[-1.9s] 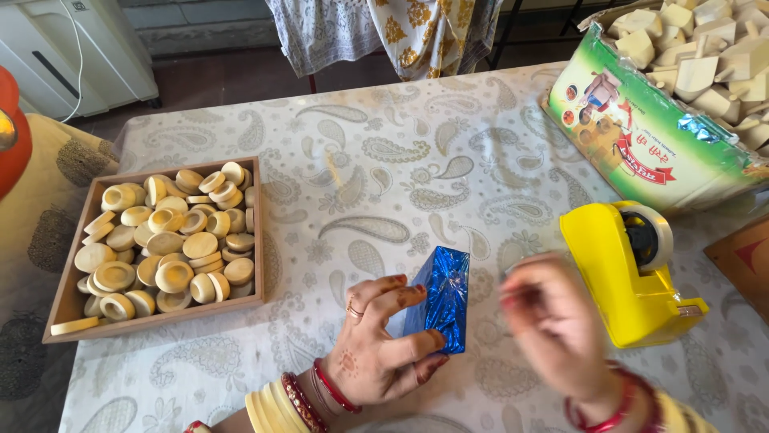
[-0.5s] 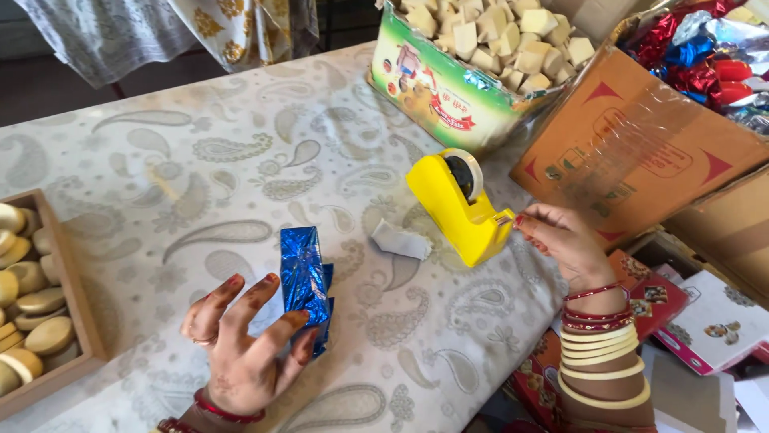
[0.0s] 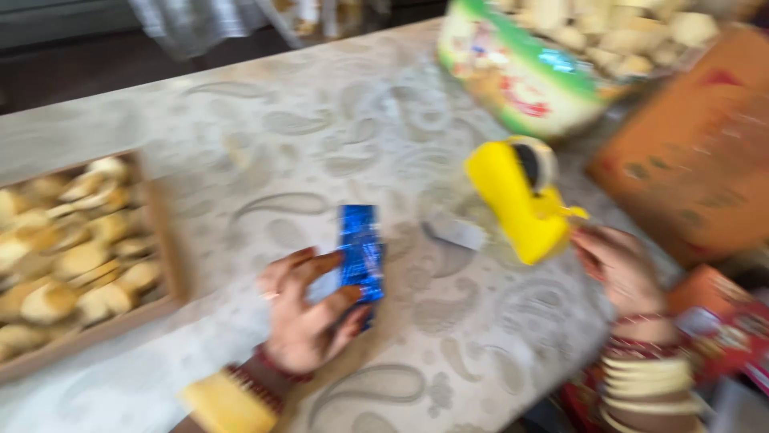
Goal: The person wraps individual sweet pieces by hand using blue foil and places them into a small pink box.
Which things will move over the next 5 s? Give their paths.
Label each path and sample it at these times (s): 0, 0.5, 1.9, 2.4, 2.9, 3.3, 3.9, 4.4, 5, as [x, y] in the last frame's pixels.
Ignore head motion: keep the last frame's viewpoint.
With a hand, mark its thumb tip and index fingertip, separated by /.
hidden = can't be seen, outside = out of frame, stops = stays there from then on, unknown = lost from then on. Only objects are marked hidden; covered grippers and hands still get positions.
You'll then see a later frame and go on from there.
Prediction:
blue foil-wrapped box: [361, 259] [350, 269] [344, 270] [360, 260] [365, 262] [357, 269] [331, 249] [374, 221] [381, 283]
left hand: [365, 308]/[355, 294] [365, 320]/[361, 301] [359, 321]/[357, 302] [358, 324]/[358, 302] [359, 319]/[360, 286] [362, 313]/[338, 256] [317, 261]/[296, 235] [287, 266]/[265, 224] [367, 294]/[349, 246]
right hand: [583, 234]/[579, 247] [595, 244]/[591, 255] [392, 272]/[418, 260] [402, 272]/[412, 265] [393, 271]/[406, 255] [384, 315]/[372, 204] [366, 270]/[372, 203] [414, 219]/[414, 178] [411, 280]/[406, 211]

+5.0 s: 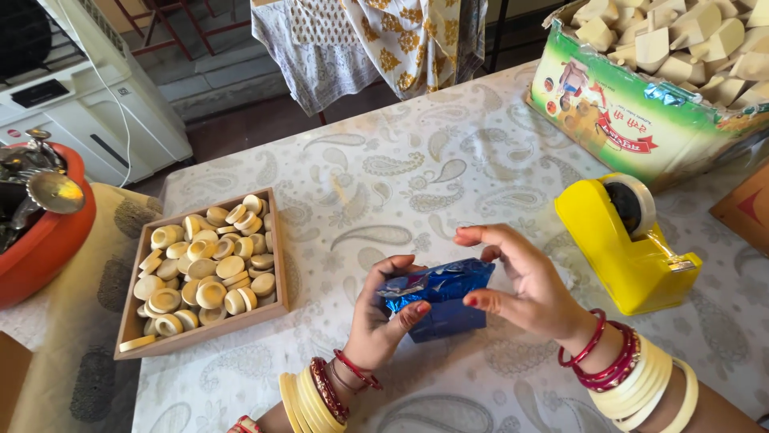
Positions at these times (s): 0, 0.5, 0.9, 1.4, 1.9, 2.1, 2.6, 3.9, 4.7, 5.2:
blue foil-wrapped box: [440, 298] [448, 300] [445, 324] [437, 316] [435, 301] [434, 294] [430, 293] [432, 297] [425, 299] [421, 292]
left hand: [428, 308]/[415, 264] [424, 304]/[417, 274] [425, 352]/[411, 298] [421, 347]/[401, 291] [446, 312]/[412, 273] [435, 299]/[406, 262] [420, 290]/[406, 258] [423, 311]/[423, 276] [404, 318]/[380, 282] [395, 283]/[396, 291]
right hand: [465, 297]/[462, 234] [503, 258]/[498, 247] [495, 317]/[492, 292] [453, 324]/[430, 267] [446, 282]/[439, 278] [458, 280]/[443, 263] [457, 276]/[465, 256] [461, 283]/[447, 268] [467, 283]/[456, 273] [460, 283]/[448, 273]

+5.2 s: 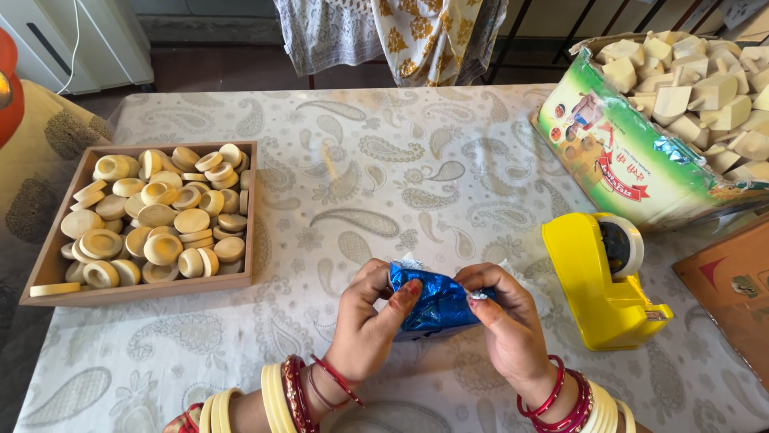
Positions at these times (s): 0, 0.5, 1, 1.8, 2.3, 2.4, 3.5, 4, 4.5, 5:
blue foil-wrapped box: [437, 303] [449, 312] [456, 313] [452, 316] [460, 320] [455, 321] [463, 336] [451, 333] [451, 332] [461, 328]
left hand: [415, 288]/[411, 296] [439, 321]/[417, 272] [449, 326]/[428, 281] [451, 338]/[436, 297] [455, 340]/[437, 287] [454, 342]/[439, 291] [458, 384]/[461, 349] [452, 383]/[463, 363] [448, 408]/[459, 393] [453, 398]/[455, 361]
right hand: [479, 302]/[466, 289] [471, 297]/[473, 287] [513, 300]/[505, 288] [477, 334]/[482, 318] [479, 323]/[483, 299] [477, 326]/[478, 312] [514, 373]/[503, 347] [489, 354]/[479, 348] [483, 379]/[477, 367] [519, 372]/[485, 323]

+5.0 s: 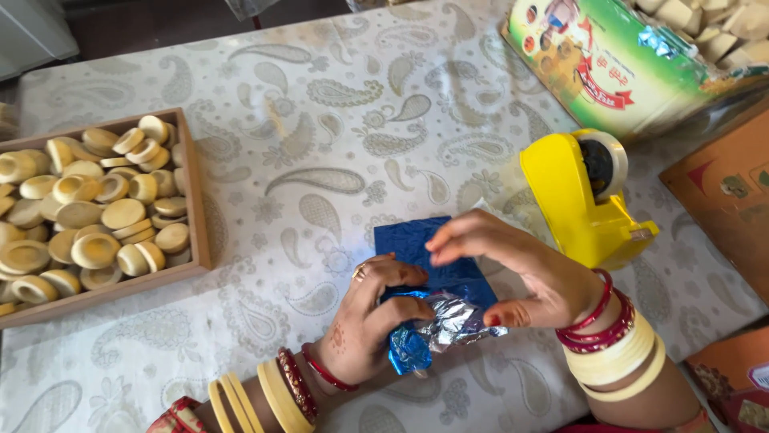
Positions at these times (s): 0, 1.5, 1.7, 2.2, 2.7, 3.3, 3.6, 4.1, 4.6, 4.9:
blue foil-wrapped box: [433, 283] [415, 270] [421, 274] [399, 251] [421, 252] [410, 266] [403, 267] [399, 272] [406, 260] [423, 262]
left hand: [432, 355]/[428, 319] [418, 357]/[430, 350] [414, 346]/[424, 331] [399, 283]/[383, 252] [408, 285]/[372, 240] [411, 270]/[379, 245] [404, 267]/[372, 245] [400, 288]/[370, 251] [373, 270]/[354, 256] [408, 288]/[394, 288]
right hand: [489, 329]/[452, 278] [475, 311]/[456, 307] [494, 309]/[477, 303] [427, 287]/[410, 234] [440, 248]/[433, 232] [529, 234]/[485, 213] [450, 248]/[412, 240] [429, 268]/[410, 246] [433, 253]/[424, 238] [435, 244]/[428, 240]

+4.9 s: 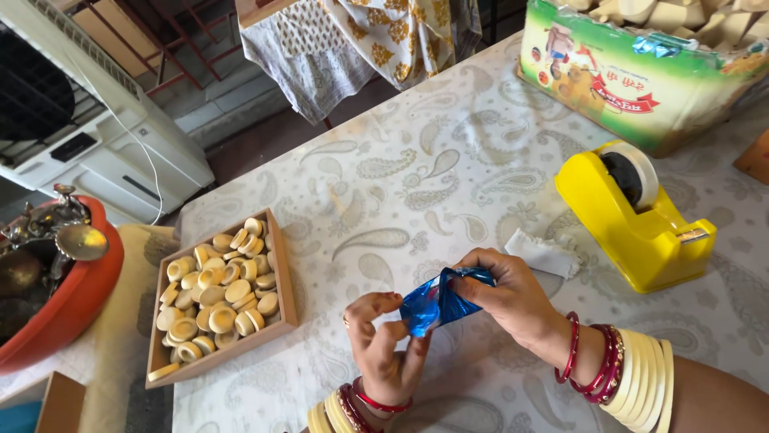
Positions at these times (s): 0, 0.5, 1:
left hand: [426, 323]/[410, 324] [430, 321]/[409, 298] [438, 336]/[403, 291]

